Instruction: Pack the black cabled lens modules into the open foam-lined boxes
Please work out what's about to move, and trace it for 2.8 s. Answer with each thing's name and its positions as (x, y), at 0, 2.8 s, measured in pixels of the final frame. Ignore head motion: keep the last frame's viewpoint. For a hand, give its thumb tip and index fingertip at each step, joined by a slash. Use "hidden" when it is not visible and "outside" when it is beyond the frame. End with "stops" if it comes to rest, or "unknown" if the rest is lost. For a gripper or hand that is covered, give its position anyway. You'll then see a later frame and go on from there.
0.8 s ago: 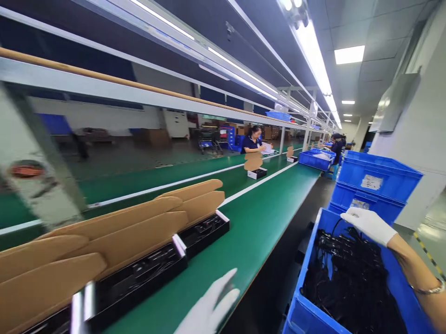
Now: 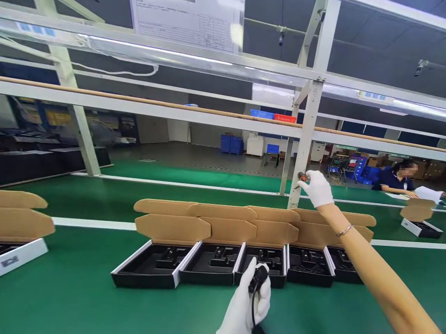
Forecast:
black cabled lens module: (258, 283) (248, 273)
right hand: (301, 181)/(305, 177) (263, 265)/(263, 245)

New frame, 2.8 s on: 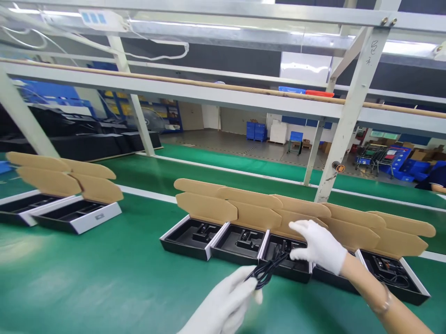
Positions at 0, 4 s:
black cabled lens module: (273, 263) (336, 259)
open foam-lined box: (341, 255) (402, 270)
right hand: (289, 258)/(289, 236) (392, 234)/(392, 240)

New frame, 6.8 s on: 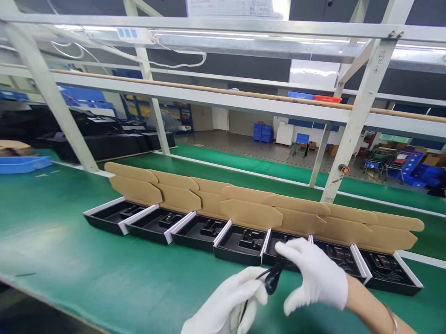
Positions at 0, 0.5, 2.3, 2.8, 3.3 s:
black cabled lens module: (274, 275) (295, 244) (338, 249) stops
left hand: (261, 284)/(266, 303) (303, 233)/(300, 260) unknown
right hand: (283, 294)/(275, 244) (307, 242)/(299, 227) unknown

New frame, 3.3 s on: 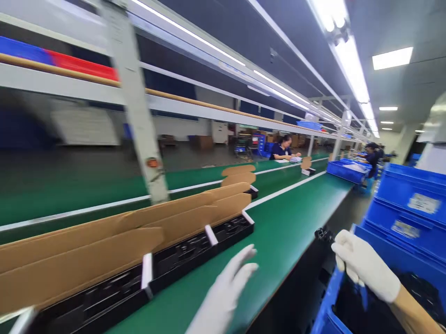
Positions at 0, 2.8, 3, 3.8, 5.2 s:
black cabled lens module: (328, 239) outside outside outside (89, 314)
right hand: (329, 245)/(336, 254) (148, 277)/(140, 270) (136, 282)/(140, 280) outside/(53, 326) (106, 327)/(125, 309)

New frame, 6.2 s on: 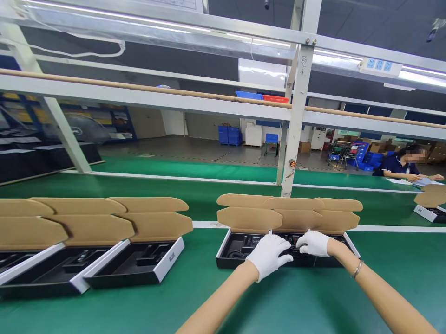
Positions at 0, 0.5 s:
right hand: (301, 250)/(296, 249) (295, 274)/(301, 259)

